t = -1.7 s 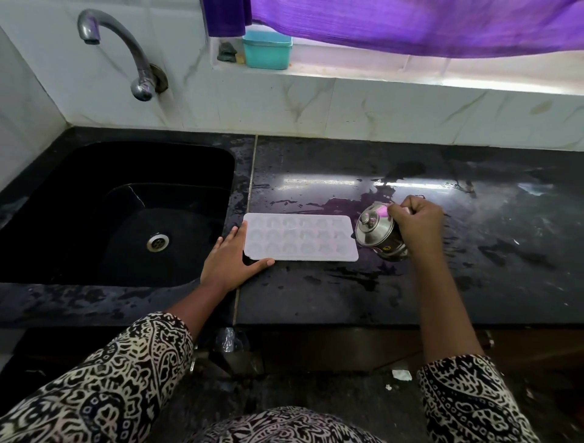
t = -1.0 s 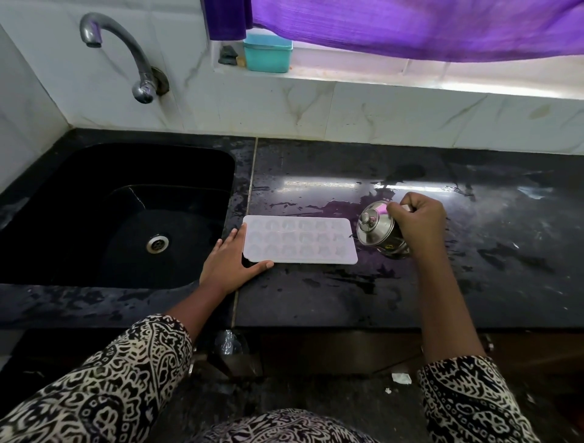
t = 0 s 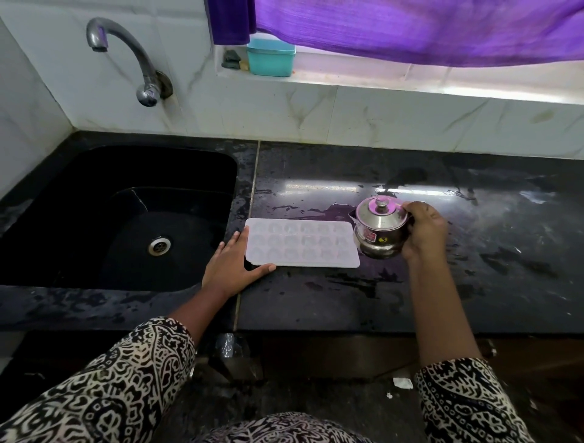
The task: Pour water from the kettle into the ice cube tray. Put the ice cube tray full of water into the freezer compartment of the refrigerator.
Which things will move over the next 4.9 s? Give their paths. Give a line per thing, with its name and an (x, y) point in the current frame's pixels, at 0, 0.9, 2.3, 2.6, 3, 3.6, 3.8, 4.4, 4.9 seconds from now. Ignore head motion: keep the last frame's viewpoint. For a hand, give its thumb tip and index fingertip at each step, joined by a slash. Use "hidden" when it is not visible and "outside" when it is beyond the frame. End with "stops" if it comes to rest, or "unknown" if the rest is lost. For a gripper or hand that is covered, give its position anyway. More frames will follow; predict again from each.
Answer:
small steel kettle: (381, 227) (309, 191) (292, 183) stops
left hand: (274, 264)/(244, 223) (275, 264)/(245, 222) (275, 262)/(246, 221) (275, 262)/(246, 222) (276, 262)/(247, 221) (245, 238)/(235, 222) stops
right hand: (401, 205)/(411, 210) (325, 174)/(330, 174) (309, 168)/(311, 177) (312, 167)/(310, 177) (333, 164)/(340, 168) (362, 245)/(361, 240) (356, 241)/(353, 238) (354, 242)/(350, 240) (352, 239)/(348, 235)

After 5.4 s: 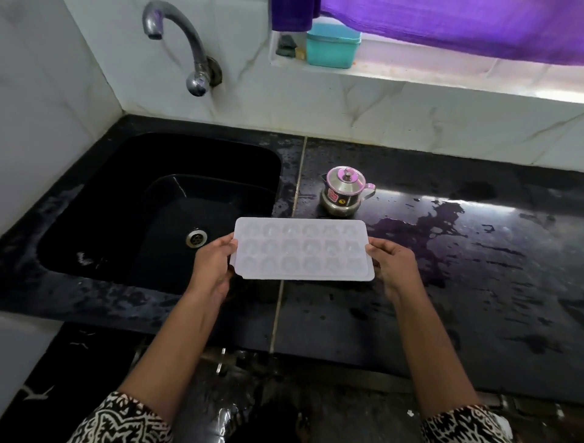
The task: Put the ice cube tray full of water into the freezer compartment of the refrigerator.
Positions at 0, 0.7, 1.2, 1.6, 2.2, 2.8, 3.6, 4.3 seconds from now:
white ice cube tray: (302, 248) (198, 221) (177, 218) (176, 224) (105, 318) outside hidden hidden
left hand: (236, 243)/(241, 234) (119, 218)/(135, 213) (94, 223)/(109, 217) (96, 248)/(105, 237) outside/(3, 385) outside unknown
right hand: (367, 246)/(363, 241) (259, 212)/(253, 208) (239, 201)/(230, 189) (232, 197)/(222, 185) (166, 256)/(150, 245) outside unknown

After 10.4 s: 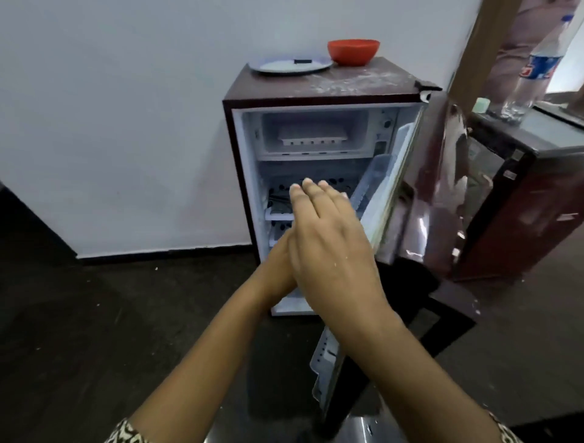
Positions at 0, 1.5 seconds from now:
left hand: (323, 240)/(332, 215) (229, 110)/(229, 93)

